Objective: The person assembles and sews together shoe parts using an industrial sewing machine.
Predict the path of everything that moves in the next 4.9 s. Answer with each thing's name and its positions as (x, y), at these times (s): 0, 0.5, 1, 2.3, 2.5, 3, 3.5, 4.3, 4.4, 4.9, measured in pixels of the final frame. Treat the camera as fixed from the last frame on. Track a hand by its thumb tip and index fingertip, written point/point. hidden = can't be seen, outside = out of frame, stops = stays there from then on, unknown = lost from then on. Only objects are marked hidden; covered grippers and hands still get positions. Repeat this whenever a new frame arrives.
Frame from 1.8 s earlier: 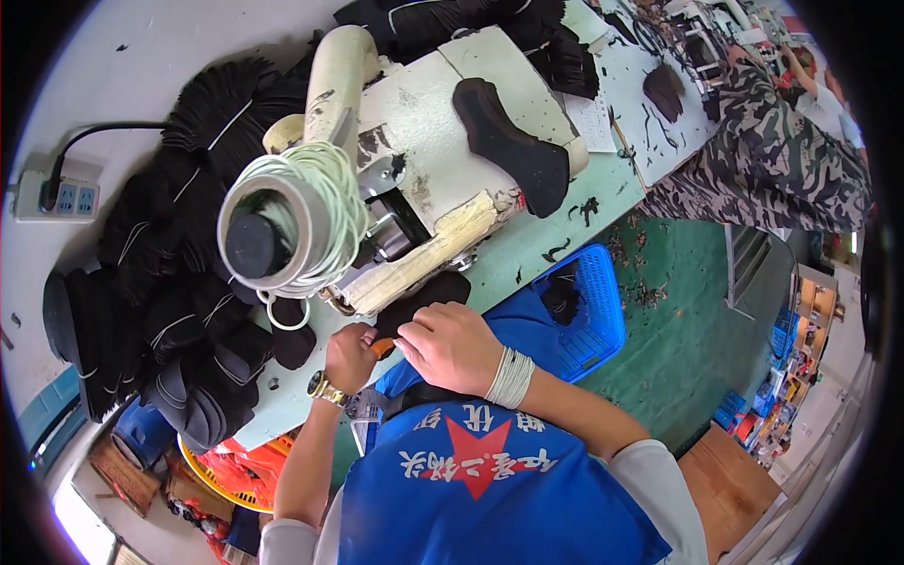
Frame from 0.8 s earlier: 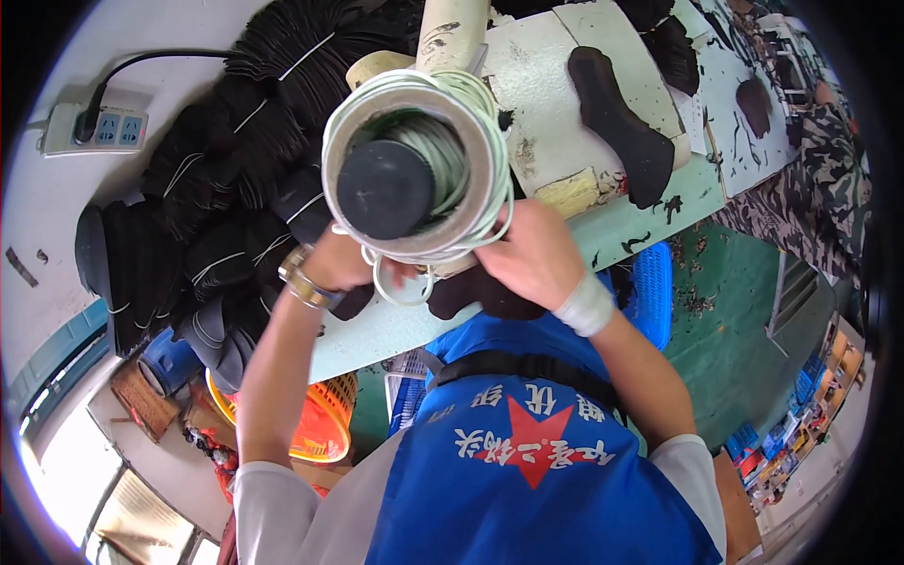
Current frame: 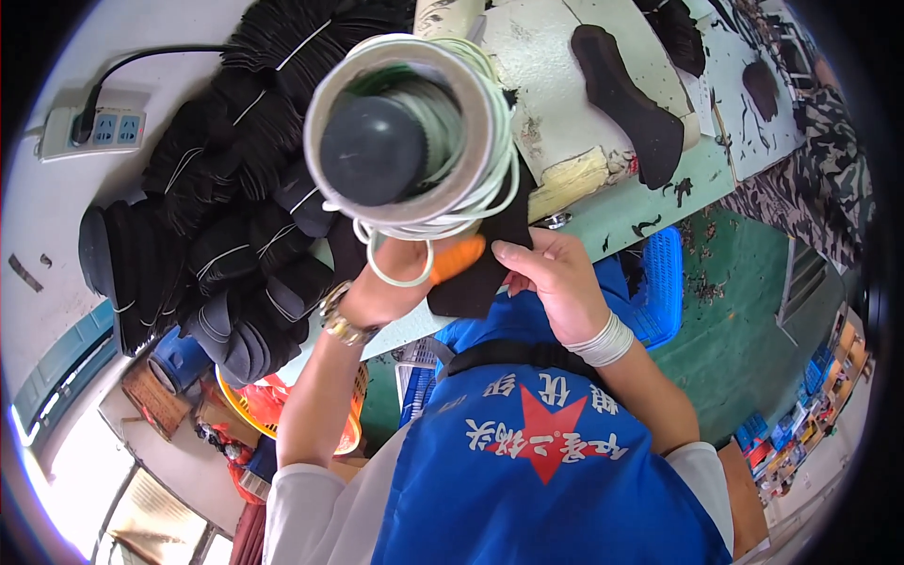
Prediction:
black curved shoe piece: (483, 254) (559, 179) (635, 102) stops
black curved shoe piece: (517, 247) (517, 247) (517, 247) (478, 255) (483, 266) (498, 296) (484, 277) (436, 269) (404, 254) (594, 190)
left hand: (457, 249)/(459, 260) (406, 222)/(419, 197) (464, 297)/(438, 281) (430, 242)/(441, 245) (405, 232)/(419, 217) (455, 240)/(471, 262) (441, 226)/(457, 226) (398, 271)/(409, 264) (364, 242)/(399, 224) (477, 268)/(479, 295)
right hand: (502, 246)/(490, 254) (450, 238)/(438, 267) (660, 143)/(656, 114) (502, 227)/(516, 237) (481, 217)/(501, 226) (502, 273)/(538, 290) (498, 256)/(495, 271) (461, 271)/(470, 293) (442, 256)/(434, 275) (607, 201)/(614, 214)

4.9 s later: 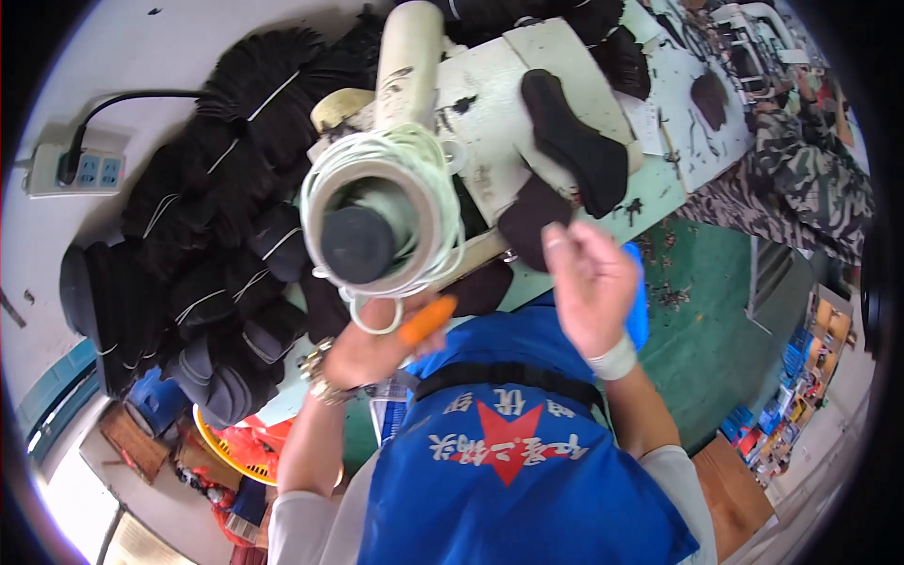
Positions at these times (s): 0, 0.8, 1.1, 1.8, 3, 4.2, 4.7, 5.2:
black curved shoe piece: (540, 226) (559, 130) (569, 148) (569, 148) (569, 148) (569, 148) (569, 148) hidden
black curved shoe piece: (469, 291) (469, 291) (468, 310) (417, 339) (425, 275) (412, 314) (433, 292) (563, 145)
left hand: (439, 304)/(443, 328) (401, 313)/(393, 311) (413, 346)/(410, 330) (375, 320)/(366, 304) (386, 261)/(398, 268) (380, 323)/(392, 304) (411, 274)/(419, 263) (385, 326)/(374, 317)
right hand: (553, 234)/(561, 245) (547, 155)/(566, 128) (560, 177)/(577, 170) (457, 333)/(468, 326) (445, 255)/(465, 267) (436, 302)/(440, 319) (446, 265)/(463, 291) (575, 198)/(575, 170)

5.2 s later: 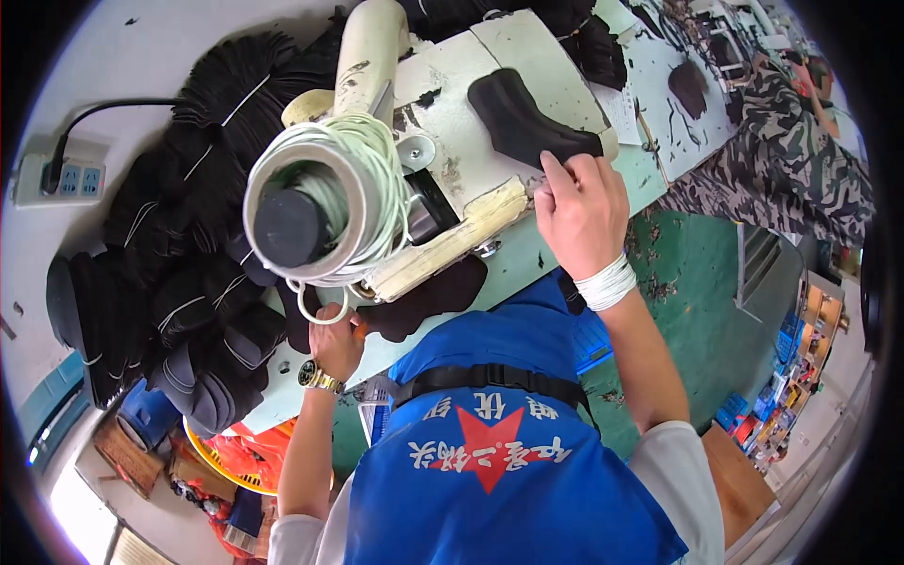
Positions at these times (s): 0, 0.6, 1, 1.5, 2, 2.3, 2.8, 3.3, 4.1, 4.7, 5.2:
black curved shoe piece: (429, 299) (393, 370) (420, 289) (447, 235) (436, 315) (403, 302) (372, 292) (529, 130) (538, 128) stops
black curved shoe piece: hidden (440, 293) (440, 293) (440, 293) (440, 293) (440, 293) (440, 293) (440, 293) (434, 295) (437, 364) (386, 277)
left hand: (365, 328)/(354, 320) (392, 378)/(385, 357) (382, 291)/(390, 289) (406, 249)/(409, 276) (378, 271)/(392, 274) (371, 318)/(385, 305) (362, 258)/(381, 237) (411, 326)/(378, 310) (397, 324)/(392, 313) (414, 375)/(419, 365) (349, 251)/(360, 270)
right hand: (550, 188)/(548, 159) (406, 377)/(397, 351) (440, 263)/(448, 262) (462, 239)/(477, 243) (432, 282)/(445, 301) (426, 287)/(425, 304) (407, 269)/(396, 284) (541, 177)/(544, 151) (527, 154)/(560, 104) (446, 384)/(427, 343) (413, 253)/(438, 263)

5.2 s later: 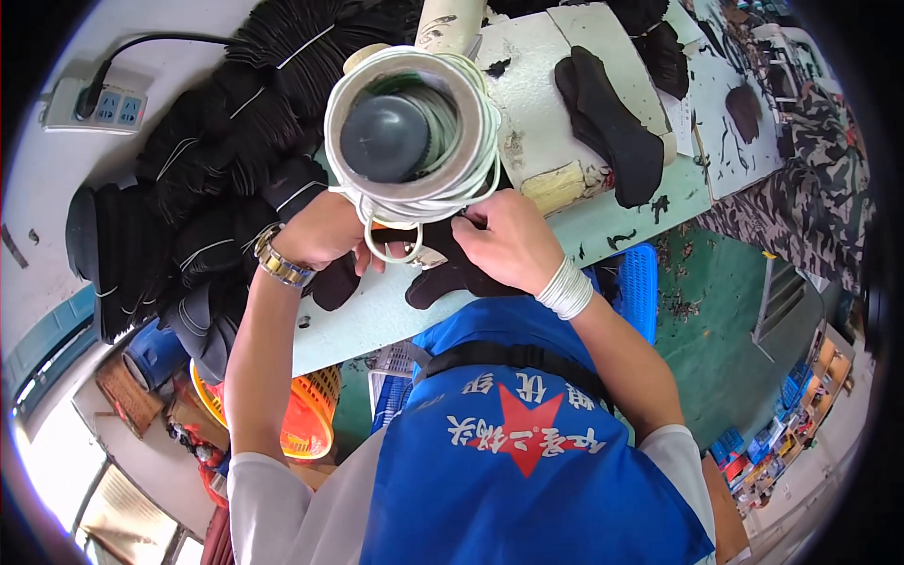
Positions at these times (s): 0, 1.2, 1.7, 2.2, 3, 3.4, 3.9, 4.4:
black curved shoe piece: (435, 237) (363, 251) (624, 172) (612, 122) stops
black curved shoe piece: (455, 281) (455, 281) (455, 281) (470, 271) (457, 255) (470, 214) (466, 292) (394, 256)
left hand: (395, 209)/(403, 230) (352, 225)/(375, 219) (436, 282)/(437, 305) (415, 287)/(408, 287) (413, 242)/(425, 238) (430, 222)/(437, 238) (419, 231)/(431, 238) (365, 243)/(375, 247)
right hand: (459, 222)/(482, 236) (408, 246)/(384, 269) (630, 187)/(640, 192) (610, 180)/(620, 155) (475, 230)/(487, 232) (495, 212)/(510, 228) (472, 268)/(485, 288) (422, 261)/(413, 278)

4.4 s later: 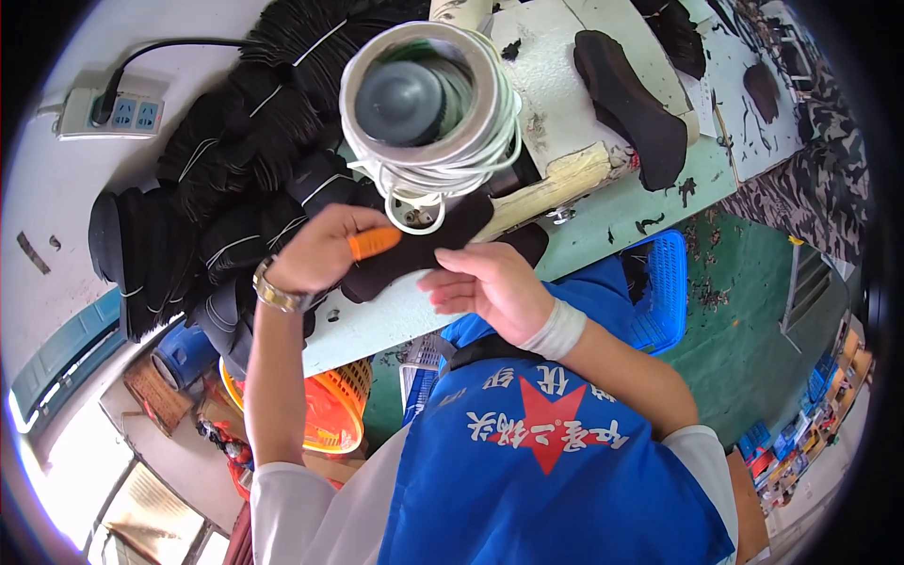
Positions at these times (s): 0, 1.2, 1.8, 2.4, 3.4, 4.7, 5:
black curved shoe piece: (420, 247) (622, 99) (626, 109) (626, 109) (626, 109) hidden hidden
black curved shoe piece: (523, 244) (480, 265) (482, 319) (458, 227) (447, 266) (626, 100) (631, 111)
left hand: (390, 236)/(400, 240) (426, 284)/(423, 274) (445, 331)/(457, 311) (413, 203)/(426, 212) (423, 264)/(428, 267) (435, 274)/(422, 270) (416, 289)/(420, 282)
right hand: (448, 252)/(439, 270) (643, 157)/(638, 129) (475, 329)/(475, 311) (476, 207)/(500, 220) (471, 273)/(463, 292) (631, 145)/(642, 131) (551, 205)/(564, 183)

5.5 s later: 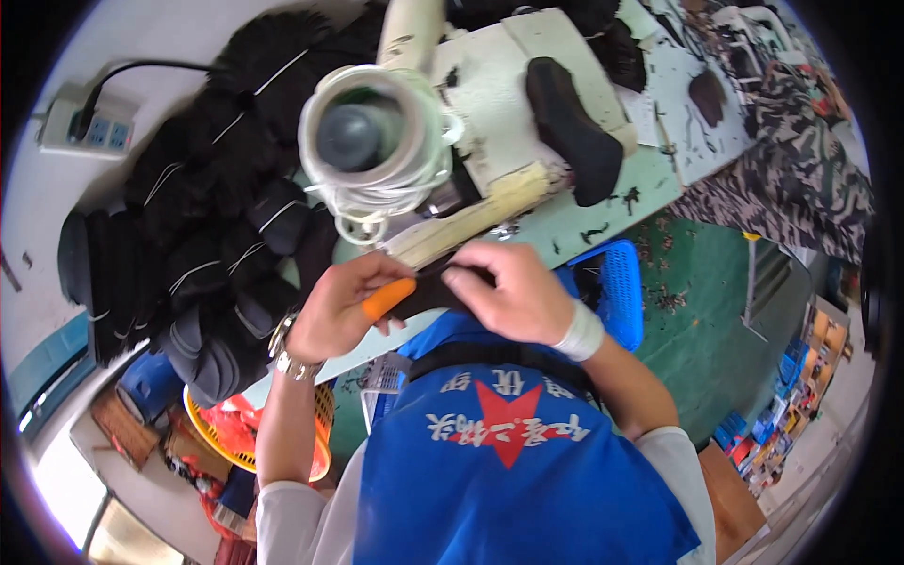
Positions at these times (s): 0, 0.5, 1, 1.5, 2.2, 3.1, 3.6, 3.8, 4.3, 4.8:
black curved shoe piece: (431, 287) (408, 246) (444, 299) (423, 275) (526, 235) (486, 275) (581, 205) (566, 123) (575, 128) (575, 128)
left hand: (405, 286)/(410, 279) (357, 223)/(369, 222) (404, 255)/(417, 264) (392, 279)/(403, 286) (456, 278)/(441, 263) (460, 289)/(465, 264) (423, 287)/(431, 287) (404, 298)/(381, 280) (397, 314)/(387, 282) (405, 335)/(408, 310)
right hand: (454, 278)/(457, 274) (430, 226)/(449, 236) (446, 287)/(452, 297) (441, 276)/(433, 286) (502, 267)/(511, 261) (520, 293)/(518, 286) (616, 189)/(612, 182) (589, 102)/(594, 99) (445, 164)/(437, 147) (473, 312)/(476, 276)

